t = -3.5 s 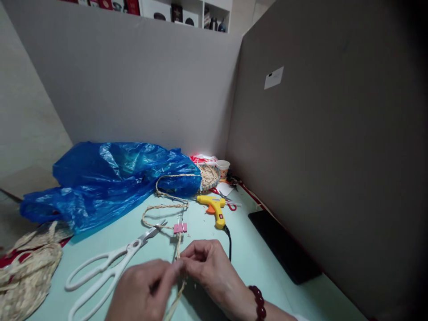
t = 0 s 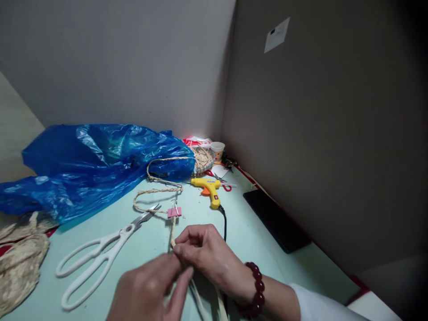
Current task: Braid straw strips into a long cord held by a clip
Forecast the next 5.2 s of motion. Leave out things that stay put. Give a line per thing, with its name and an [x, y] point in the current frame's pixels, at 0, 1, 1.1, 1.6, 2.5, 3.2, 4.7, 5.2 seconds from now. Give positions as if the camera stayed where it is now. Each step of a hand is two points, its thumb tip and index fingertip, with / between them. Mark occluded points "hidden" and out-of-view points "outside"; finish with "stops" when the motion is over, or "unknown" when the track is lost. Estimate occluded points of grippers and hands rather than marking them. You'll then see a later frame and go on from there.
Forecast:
left hand: [176, 258]/[177, 274] [181, 250]/[169, 270] [183, 249]/[172, 270] [185, 247]/[178, 264] [180, 255]/[164, 293] [174, 259]/[167, 285] [181, 251]/[170, 269] [185, 251]/[174, 265]
right hand: [174, 251]/[175, 253] [181, 262]/[187, 273] [178, 275]/[179, 275] [178, 245]/[180, 252] [183, 251]/[181, 262] [177, 257]/[175, 258] [185, 255]/[184, 262] [181, 269]/[181, 283]

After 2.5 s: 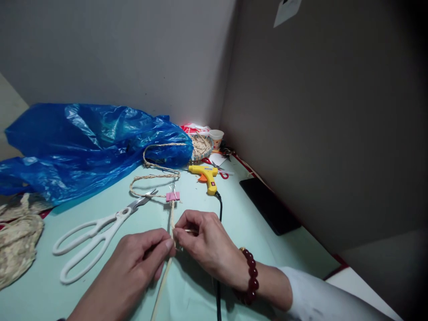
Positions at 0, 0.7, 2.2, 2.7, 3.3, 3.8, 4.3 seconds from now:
left hand: [176, 236]/[160, 269] [170, 239]/[163, 262] [177, 232]/[166, 249] [180, 231]/[170, 245] [179, 230]/[173, 243] [180, 231]/[168, 249] [175, 235]/[169, 252]
right hand: [179, 232]/[177, 242] [172, 237]/[171, 238] [181, 236]/[180, 242] [177, 248]/[177, 260] [172, 236]/[179, 243] [175, 248]/[187, 254] [172, 186]/[181, 195]

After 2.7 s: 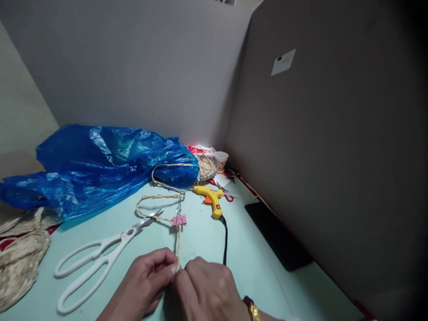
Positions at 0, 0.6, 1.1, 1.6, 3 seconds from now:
braided straw cord: [179, 243] [176, 242] [177, 245] [176, 247] [173, 233]
left hand: [186, 260]/[174, 274] [185, 258]/[177, 272] [185, 259]/[172, 279] [180, 264]/[172, 283] [172, 243]/[163, 261]
right hand: [182, 279]/[181, 294] [179, 265]/[185, 273] [180, 280]/[192, 288] [179, 208]/[187, 218] [176, 211]/[183, 210]

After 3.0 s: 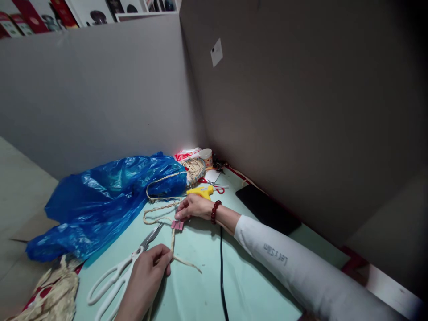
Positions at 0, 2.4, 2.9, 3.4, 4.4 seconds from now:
right hand: [170, 222]/[178, 218] [214, 179]/[216, 173] [223, 182]/[224, 176] [222, 183]/[223, 176] [166, 178]/[169, 175]

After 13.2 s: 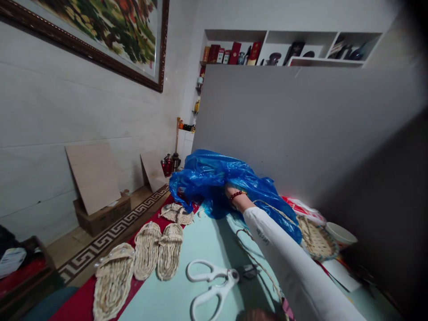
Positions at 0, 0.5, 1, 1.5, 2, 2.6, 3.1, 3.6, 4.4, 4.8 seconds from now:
braided straw cord: hidden hidden [277, 297] [280, 313] outside outside outside outside outside outside
wide flat straw strip: hidden hidden hidden [283, 285] [315, 320] outside outside outside outside outside
large blue plastic bag: [221, 182] [219, 186] [216, 191] stops

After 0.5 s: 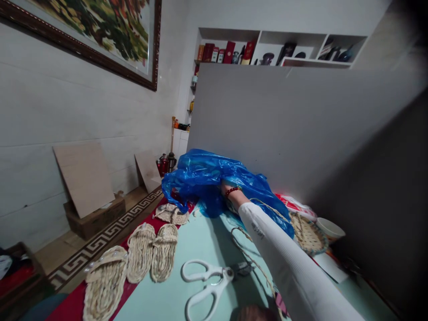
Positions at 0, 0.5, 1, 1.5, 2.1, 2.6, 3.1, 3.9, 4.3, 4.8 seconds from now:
braided straw cord: hidden [271, 292] [273, 308] outside outside outside outside outside outside outside
wide flat straw strip: hidden hidden [276, 280] [306, 313] outside outside outside outside outside outside

